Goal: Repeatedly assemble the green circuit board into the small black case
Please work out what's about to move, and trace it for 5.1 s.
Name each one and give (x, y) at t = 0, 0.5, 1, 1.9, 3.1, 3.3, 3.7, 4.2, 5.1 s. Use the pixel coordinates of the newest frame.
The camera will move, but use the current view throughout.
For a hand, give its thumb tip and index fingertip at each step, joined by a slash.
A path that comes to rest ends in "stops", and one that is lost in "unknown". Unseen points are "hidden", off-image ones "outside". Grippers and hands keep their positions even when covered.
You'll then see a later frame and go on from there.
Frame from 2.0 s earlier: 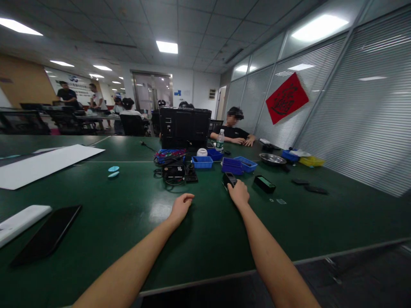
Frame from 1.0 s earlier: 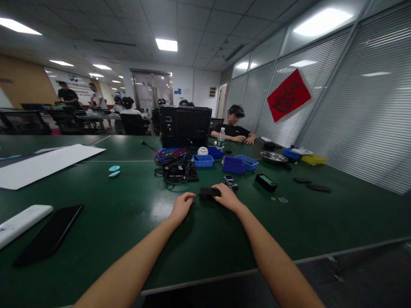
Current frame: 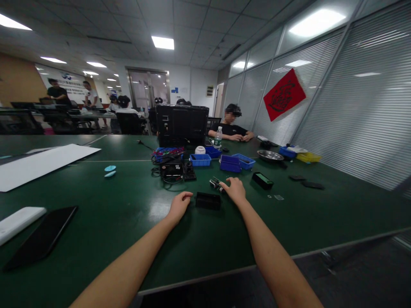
small black case: (208, 201) (208, 201) (207, 201) (207, 197) (206, 193) (207, 191) (203, 193) (202, 191) (197, 195)
green circuit board: (217, 184) (219, 183) (220, 185) (210, 182) (205, 190) (206, 188) (203, 191) hidden hidden
left hand: (190, 199)/(193, 195) (190, 199)/(193, 195) (197, 202)/(196, 191) (203, 204)/(200, 191) (196, 198)/(194, 185) (196, 198)/(193, 185) (193, 195)/(189, 183) (188, 193)/(184, 183) (204, 201)/(193, 184)
right hand: (222, 183)/(226, 181) (222, 189)/(225, 182) (222, 190)/(225, 183) (219, 189)/(215, 180) (209, 195)/(211, 190) (210, 188)/(213, 189) (207, 195)/(210, 190) (205, 197)/(208, 190) (206, 188)/(205, 192)

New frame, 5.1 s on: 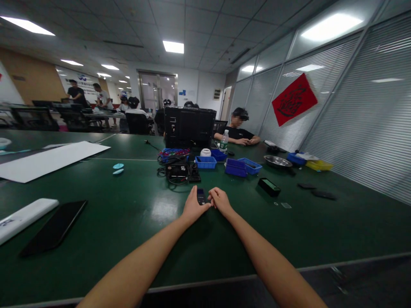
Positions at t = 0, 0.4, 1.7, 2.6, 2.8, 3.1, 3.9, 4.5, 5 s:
small black case: (201, 197) (199, 198) (103, 196) (190, 194) (206, 190) (212, 191) (240, 175) (212, 203) (215, 205)
left hand: (208, 203)/(197, 186) (202, 206)/(196, 189) (110, 197)/(96, 192) (195, 196)/(187, 187) (202, 194)/(202, 189) (199, 193)/(204, 190) (203, 193)/(207, 194) (209, 201)/(206, 190) (212, 204)/(207, 192)
right hand: (210, 191)/(209, 194) (214, 190)/(213, 191) (215, 190)/(215, 191) (213, 190)/(212, 192) (207, 191)/(208, 187) (213, 197)/(218, 185) (237, 179)/(242, 176) (219, 196)/(220, 201) (234, 186)/(239, 192)

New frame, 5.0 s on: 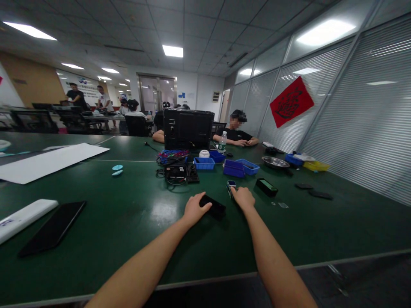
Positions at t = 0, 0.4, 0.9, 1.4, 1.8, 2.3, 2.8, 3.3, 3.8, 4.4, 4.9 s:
green circuit board: (232, 187) (224, 189) (227, 189) (228, 190) (225, 191) (227, 193) (225, 190) (214, 196) stops
left hand: (210, 204)/(205, 193) (210, 204)/(206, 193) (210, 205)/(206, 193) (210, 204)/(206, 193) (210, 205)/(206, 194) (209, 214)/(204, 191) (206, 210)/(202, 190) stops
right hand: (232, 187)/(237, 192) (225, 191)/(230, 187) (231, 192)/(233, 189) (232, 193)/(236, 188) (225, 196)/(230, 185) (229, 198)/(231, 190) (228, 197)/(228, 189) (221, 201)/(218, 195) (219, 201)/(218, 196) (220, 199)/(218, 197) (218, 202)/(214, 195)

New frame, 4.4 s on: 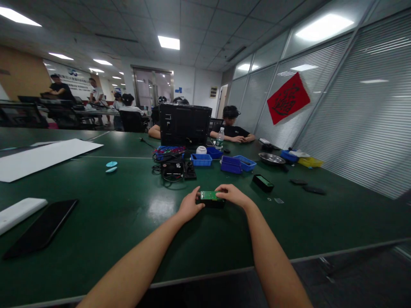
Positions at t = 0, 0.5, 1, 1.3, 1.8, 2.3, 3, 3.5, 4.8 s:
small black case: (211, 201) (211, 201) (211, 201) (209, 197) (218, 189) (217, 187) (211, 196) (198, 194) (173, 196)
green circuit board: (211, 196) (211, 195) (211, 197) (209, 195) (218, 187) hidden hidden hidden hidden
left hand: (203, 206)/(200, 187) (203, 206)/(200, 187) (203, 206)/(200, 186) (200, 203)/(199, 184) (199, 201)/(197, 184) (200, 201)/(198, 185) (197, 195)/(196, 186) (201, 201)/(192, 185) (171, 204)/(169, 188)
right hand: (217, 195)/(215, 193) (215, 198)/(212, 191) (216, 199)/(213, 194) (212, 200)/(216, 195) (216, 195)/(223, 188) (218, 192)/(221, 188) (219, 186)/(216, 188) (212, 191)/(212, 189) (215, 191)/(214, 190)

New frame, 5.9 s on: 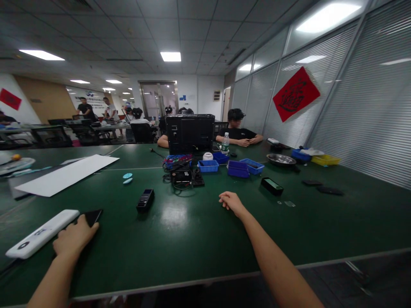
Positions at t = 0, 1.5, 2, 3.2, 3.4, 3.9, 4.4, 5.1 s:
small black case: (146, 200) (146, 200) (146, 200) (148, 198) (141, 198) (163, 199) (201, 199) (218, 193)
black smartphone: hidden (90, 219) (98, 210) (86, 227) stops
right hand: (222, 198)/(220, 197) (222, 198)/(220, 197) (221, 198)/(219, 197) (222, 198)/(220, 198) (221, 198)/(219, 198) (221, 198)/(219, 197) (221, 197)/(219, 196) (220, 196)/(224, 188)

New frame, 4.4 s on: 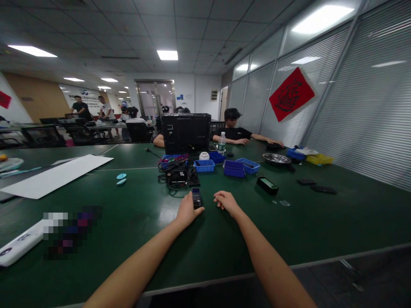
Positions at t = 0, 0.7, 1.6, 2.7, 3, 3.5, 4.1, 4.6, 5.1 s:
small black case: (196, 199) (214, 193) (231, 186) (213, 197) (215, 200) (215, 201) (214, 202) (214, 203) (215, 205)
green circuit board: hidden hidden hidden (233, 190) (231, 189) (226, 191) (220, 193) (223, 192) (225, 192)
left hand: (202, 209)/(194, 193) (208, 214)/(205, 198) (207, 215)/(207, 201) (207, 202)/(200, 189) (212, 199)/(207, 189) (210, 200)/(208, 191) (210, 201)/(208, 192) (210, 202)/(208, 193) (207, 201)/(208, 198)
right hand: (216, 197)/(214, 196) (216, 196)/(219, 188) (231, 190)/(238, 189) (213, 198)/(216, 194) (235, 184)/(237, 189) (226, 195)/(232, 191) (222, 197)/(226, 196) (225, 197)/(228, 190) (226, 196)/(229, 190)

